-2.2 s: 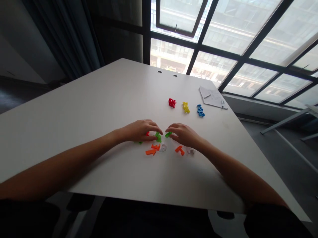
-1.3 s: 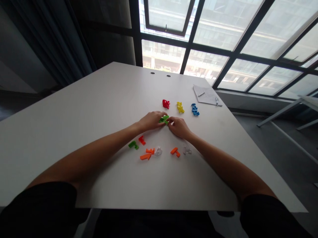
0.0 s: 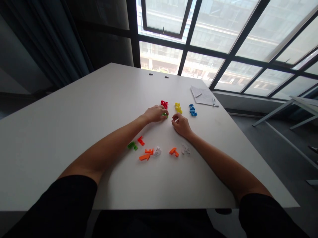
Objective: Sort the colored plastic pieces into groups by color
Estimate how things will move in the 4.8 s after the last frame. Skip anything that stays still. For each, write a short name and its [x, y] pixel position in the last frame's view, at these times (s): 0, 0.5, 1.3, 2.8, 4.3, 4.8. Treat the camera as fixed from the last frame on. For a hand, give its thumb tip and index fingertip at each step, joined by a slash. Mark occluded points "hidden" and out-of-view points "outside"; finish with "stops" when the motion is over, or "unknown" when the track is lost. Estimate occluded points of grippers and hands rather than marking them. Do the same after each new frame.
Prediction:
green plastic piece: [163, 113] [157, 116] stops
green plastic piece: [133, 145] [133, 145] [157, 125] [161, 122] stops
red-orange plastic piece: [141, 141] [141, 141] [141, 141] [150, 139] hidden hidden
orange plastic pieces: [147, 155] [147, 155] [147, 155] [156, 143] [180, 121] [179, 119]
orange T-shaped piece: [174, 152] [174, 152] [174, 152] [171, 135] [184, 121] [182, 120]
left hand: [167, 117]/[168, 116] [147, 137]/[148, 128] [157, 125]/[154, 124] [154, 143]/[157, 142] [159, 142]/[159, 139] [158, 144]/[159, 141]
right hand: [173, 121]/[173, 119] [173, 121]/[172, 120] [173, 121]/[172, 120] [170, 137]/[164, 135] [181, 123]/[180, 119] [183, 119]/[183, 112]

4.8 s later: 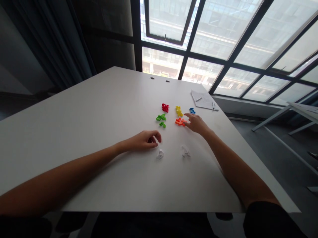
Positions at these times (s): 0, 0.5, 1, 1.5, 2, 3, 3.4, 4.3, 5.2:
white plastic piece: [160, 154] [160, 154] [162, 151] [166, 146] hidden hidden [194, 127] hidden [197, 127]
white plastic piece: [186, 153] [186, 153] [182, 149] [171, 147] hidden hidden [198, 129] hidden [200, 129]
left hand: [159, 146]/[159, 143] [155, 155]/[158, 149] [160, 157]/[161, 147] [164, 153]/[163, 141] [152, 139]/[152, 137] [152, 139]/[152, 140] [152, 139]/[152, 139] [152, 139]/[152, 140] [153, 144]/[155, 144]
right hand: [183, 122]/[183, 115] [177, 126]/[177, 121] [184, 159]/[178, 146] [170, 155]/[165, 142] [176, 149]/[170, 147] [193, 137]/[189, 124] [195, 130]/[193, 121] [197, 130]/[193, 125] [173, 139]/[167, 138]

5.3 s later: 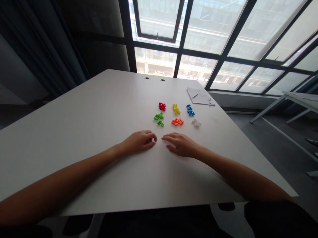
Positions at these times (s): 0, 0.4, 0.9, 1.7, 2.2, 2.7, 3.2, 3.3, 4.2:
left hand: [154, 142]/[155, 142] [154, 142]/[155, 142] [155, 150]/[156, 152] [155, 158]/[158, 136] [155, 157]/[158, 136] [155, 157]/[159, 136] [155, 148]/[155, 150] [155, 148]/[155, 150] [154, 148]/[157, 148]
right hand: [167, 146]/[160, 141] [158, 135]/[158, 127] [173, 159]/[167, 157] [163, 162]/[162, 137] [163, 158]/[162, 137] [164, 154]/[161, 139] [173, 143]/[167, 142] [177, 140]/[171, 139] [179, 135]/[179, 135]

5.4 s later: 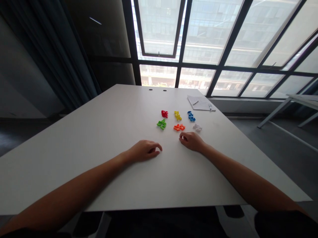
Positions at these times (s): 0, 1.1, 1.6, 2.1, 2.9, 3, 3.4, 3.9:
green plastic piece: [163, 127] [163, 126] [165, 120] hidden hidden hidden hidden hidden
orange plastic pieces: [178, 128] [178, 128] [178, 128] [173, 132] [173, 134] [173, 134] [173, 134] [174, 137]
white plastic piece: [195, 128] [189, 125] hidden hidden hidden hidden hidden hidden
yellow plastic pieces: [177, 116] [177, 116] [177, 116] [171, 113] hidden hidden hidden hidden
blue plastic pieces: [191, 116] [191, 116] [189, 115] [181, 117] [166, 121] stops
left hand: [158, 152]/[161, 152] [163, 137]/[162, 123] [166, 118]/[158, 106] [175, 121]/[173, 111] [177, 142]/[177, 126] [177, 140]/[177, 129] [170, 133]/[173, 129] [170, 136]/[169, 128]
right hand: [181, 139]/[181, 140] [185, 130]/[189, 121] [186, 110]/[189, 108] [174, 109]/[168, 111] [167, 108]/[167, 107] [166, 110]/[166, 110] [176, 123]/[172, 123] [172, 144]/[174, 128]

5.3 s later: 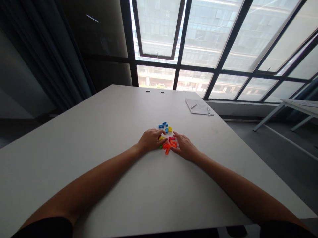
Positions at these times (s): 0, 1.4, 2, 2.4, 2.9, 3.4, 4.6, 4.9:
orange plastic pieces: [169, 145] hidden hidden hidden hidden hidden [117, 126] [117, 126]
left hand: [167, 138]/[166, 133] [171, 137]/[171, 125] [181, 150]/[181, 130] [181, 145]/[179, 135] [158, 128]/[157, 124] [150, 126]/[149, 122] [159, 151]/[160, 135] [161, 158]/[159, 139]
right hand: [170, 147]/[171, 132] [174, 139]/[175, 130] [187, 132]/[184, 130] [190, 128]/[186, 128] [184, 130]/[182, 131] [182, 133]/[180, 133] [180, 135]/[177, 132] [166, 157]/[168, 136]

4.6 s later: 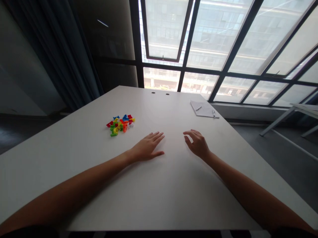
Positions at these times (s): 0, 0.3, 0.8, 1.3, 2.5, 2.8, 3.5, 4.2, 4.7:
left hand: [163, 152]/[165, 136] [166, 159]/[164, 140] stops
right hand: [185, 137]/[182, 134] [171, 158]/[173, 138] [170, 158]/[172, 141] [170, 157]/[172, 141] [170, 157]/[172, 141] [173, 151]/[173, 138] [178, 143]/[175, 137] stops

